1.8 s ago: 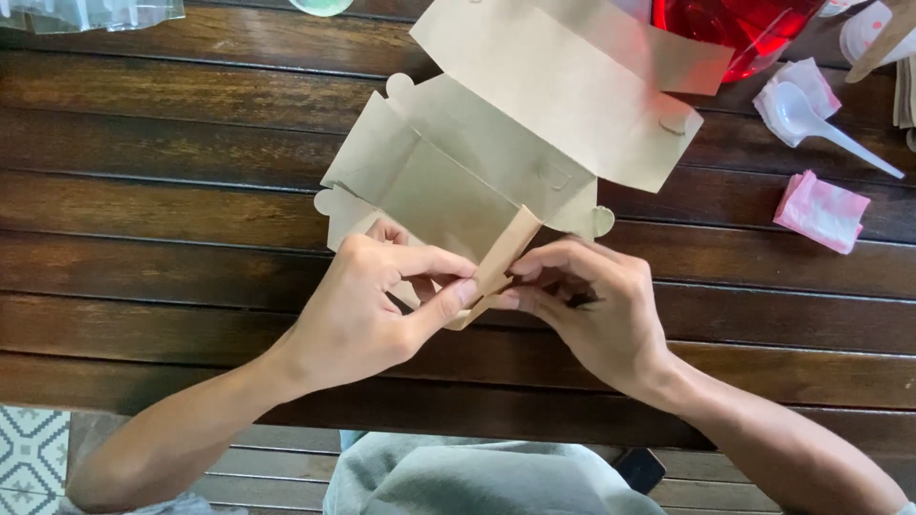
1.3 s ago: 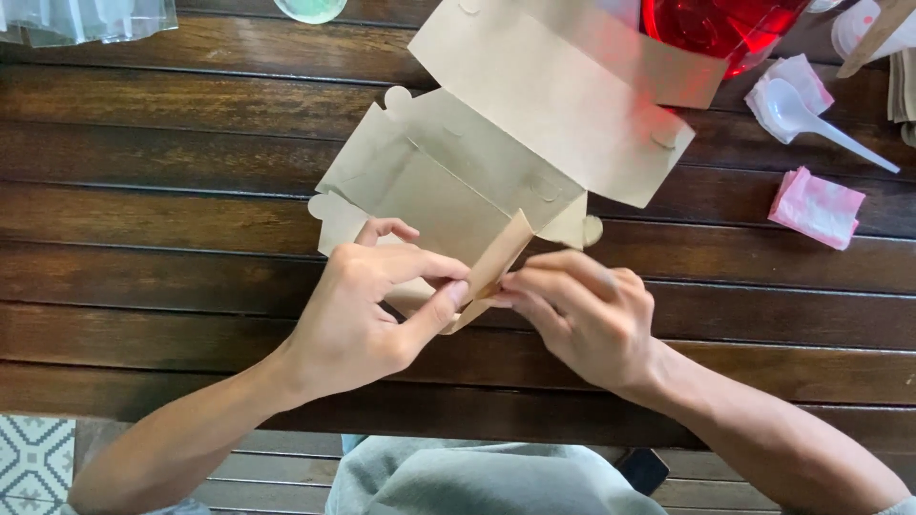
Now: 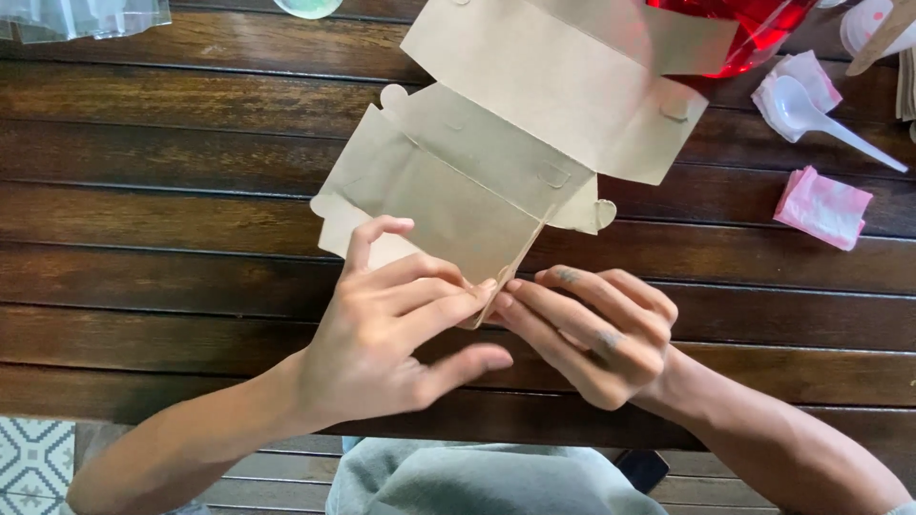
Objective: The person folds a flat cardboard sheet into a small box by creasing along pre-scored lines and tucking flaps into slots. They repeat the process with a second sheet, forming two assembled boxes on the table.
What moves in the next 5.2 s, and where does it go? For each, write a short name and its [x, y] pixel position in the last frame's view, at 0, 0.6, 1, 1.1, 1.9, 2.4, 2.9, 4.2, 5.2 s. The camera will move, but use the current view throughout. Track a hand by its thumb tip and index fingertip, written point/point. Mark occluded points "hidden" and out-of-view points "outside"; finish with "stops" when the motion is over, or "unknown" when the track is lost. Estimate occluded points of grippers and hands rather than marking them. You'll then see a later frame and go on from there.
brown die-cut cardboard box sheet: [501, 154] [519, 162] [539, 171] [544, 171] [544, 185] [556, 190] [554, 191] [548, 221] [425, 267]
left hand: [508, 336]/[496, 302] [471, 294]/[497, 302] [491, 294]/[488, 280] [497, 312]/[492, 295] [493, 311]/[485, 320] [493, 300]/[486, 288] [484, 286]/[482, 293] [430, 349]/[438, 319] [444, 383]/[359, 358]
right hand: [519, 328]/[504, 300] [506, 297]/[519, 294] [520, 300]/[521, 296] [521, 308]/[529, 297] [524, 322]/[517, 312] [522, 307]/[528, 298] [528, 308]/[520, 288] [514, 346]/[493, 344] [486, 452]/[473, 440]

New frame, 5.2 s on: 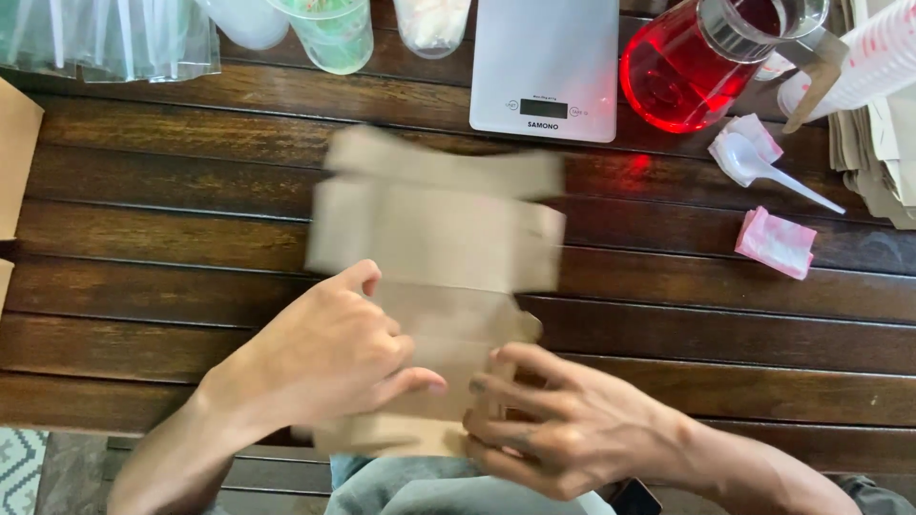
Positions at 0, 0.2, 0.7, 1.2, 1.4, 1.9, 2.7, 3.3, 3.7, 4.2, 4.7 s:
brown die-cut cardboard box sheet: [432, 286] [379, 275] [390, 279] [337, 234] [338, 239] [339, 243] [364, 227] [366, 217] stops
left hand: [445, 395]/[367, 371] [420, 357]/[435, 320] [435, 438]/[460, 260] [436, 345]/[453, 252] [477, 356]/[470, 288] [472, 314]/[476, 296] [455, 264]/[475, 243] [457, 249]/[474, 242] [460, 253]/[475, 239] [464, 258]/[476, 243] [470, 270]/[477, 250]
right hand: [487, 449]/[474, 443] [502, 399]/[480, 380] [575, 241]/[519, 238] [552, 269]/[505, 265] [529, 268]/[500, 268] [523, 258]/[511, 264] [516, 282]/[516, 271] [506, 277]/[510, 288] [504, 272]/[504, 282] [512, 270]/[509, 277] [505, 284]/[517, 280]

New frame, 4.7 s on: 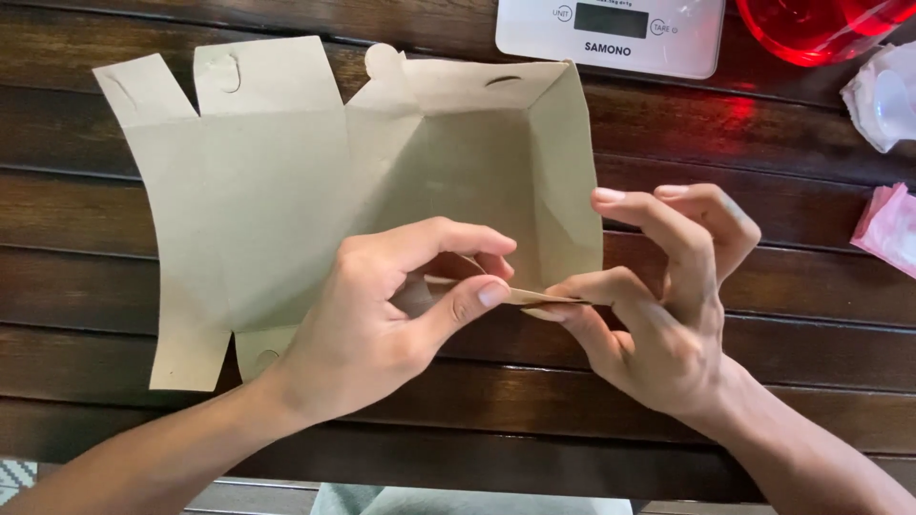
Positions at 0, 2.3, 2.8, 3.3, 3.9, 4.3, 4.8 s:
brown die-cut cardboard box sheet: [351, 200] [409, 244] [346, 428] [422, 428] [607, 375] [568, 301] [568, 282]
right hand: [550, 304]/[563, 290] [536, 412]/[549, 408] outside/[429, 508] [536, 471]/[578, 443] outside/[600, 491] [564, 412]/[553, 392] [579, 388]/[585, 381]

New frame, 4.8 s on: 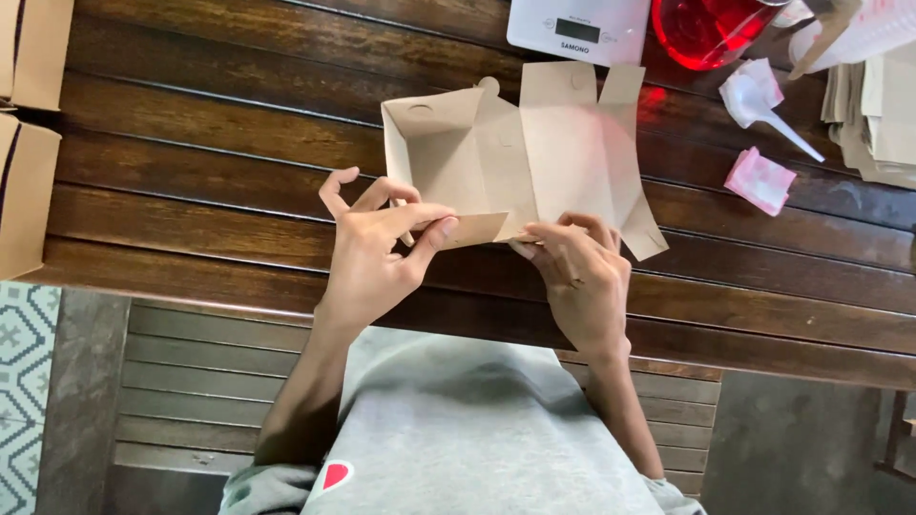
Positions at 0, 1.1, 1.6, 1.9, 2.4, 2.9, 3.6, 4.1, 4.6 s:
brown die-cut cardboard box sheet: [522, 164] [530, 191] [540, 203] [540, 212] [542, 226] [541, 235] [544, 230] [537, 218] [529, 208]
left hand: [455, 220]/[451, 219] [475, 228]/[471, 205] [472, 234]/[470, 216] [486, 249]/[482, 227] [511, 271]/[513, 219] [512, 272]/[519, 207] [524, 267]/[530, 202] [522, 264]/[530, 202] [518, 262]/[527, 202]
right hand: [528, 244]/[531, 233] [537, 241]/[557, 226] [632, 280]/[657, 256] [580, 279]/[587, 264] [557, 277]/[552, 289] [542, 308]/[548, 301] [542, 299]/[545, 305] [539, 275]/[542, 292] [526, 265]/[552, 278]

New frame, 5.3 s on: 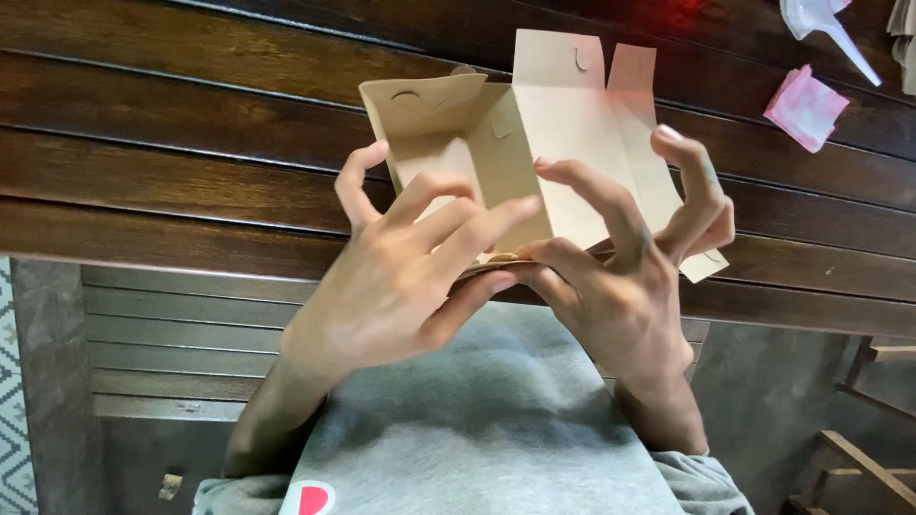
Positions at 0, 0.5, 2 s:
brown die-cut cardboard box sheet: [532, 157] [505, 172] [400, 143]
left hand: [509, 267]/[525, 211] [402, 259]/[426, 273] [528, 247]/[510, 222]
right hand: [487, 245]/[540, 265] [502, 245]/[489, 256] [565, 281]/[528, 170]

